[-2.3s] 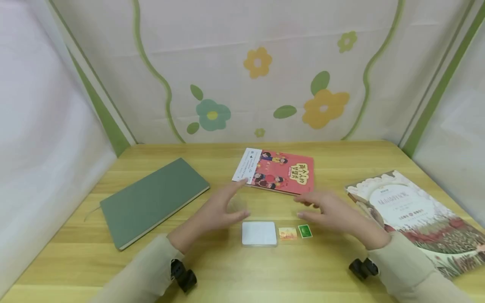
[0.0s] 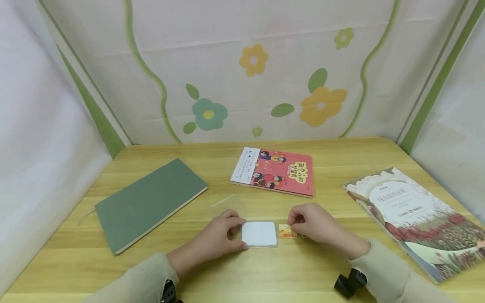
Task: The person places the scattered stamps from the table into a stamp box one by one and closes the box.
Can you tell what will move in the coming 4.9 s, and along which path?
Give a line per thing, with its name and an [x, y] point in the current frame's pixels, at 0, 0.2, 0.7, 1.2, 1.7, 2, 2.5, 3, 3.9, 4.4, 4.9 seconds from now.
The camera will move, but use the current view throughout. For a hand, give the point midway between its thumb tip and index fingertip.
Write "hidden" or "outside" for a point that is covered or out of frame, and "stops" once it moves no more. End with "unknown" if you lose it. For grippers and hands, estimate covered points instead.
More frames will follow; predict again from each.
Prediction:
orange-yellow stamp: [287, 231] [287, 231] [276, 228] [255, 231] [251, 232] stops
right hand: [291, 230] [291, 228] [282, 224] [261, 227] [256, 231] [256, 231] [256, 231] [272, 218] [307, 225] stops

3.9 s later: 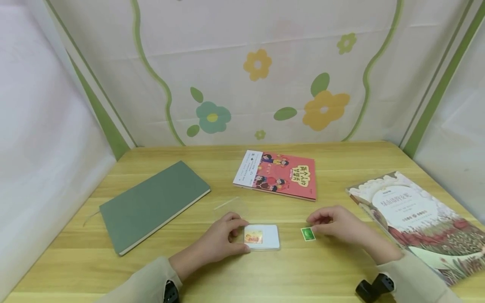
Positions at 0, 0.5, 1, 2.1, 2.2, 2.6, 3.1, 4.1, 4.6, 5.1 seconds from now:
green stamp: [308, 234] [308, 233] [308, 232] [310, 233] [309, 233] [302, 231] [292, 224] [272, 234] stops
right hand: [309, 228] [307, 231] [309, 231] [311, 230] [310, 230] [304, 228] [294, 221] [273, 231] stops

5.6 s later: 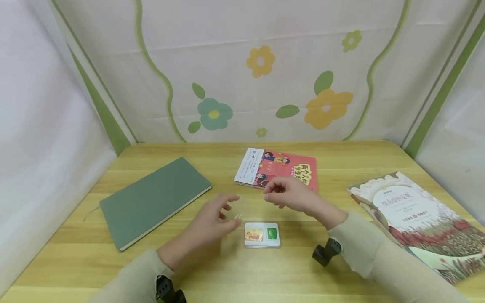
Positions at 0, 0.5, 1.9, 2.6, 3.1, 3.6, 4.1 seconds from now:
clear plastic box lid: [233, 209] [233, 209] [231, 210] [236, 207] [249, 210] [259, 227] [261, 234]
left hand: [240, 211] [220, 204] [226, 212] [230, 209] [240, 212] [250, 223] [253, 233]
right hand: [265, 199] [250, 192] [237, 207] [245, 207] [256, 215] [266, 227] [269, 237]

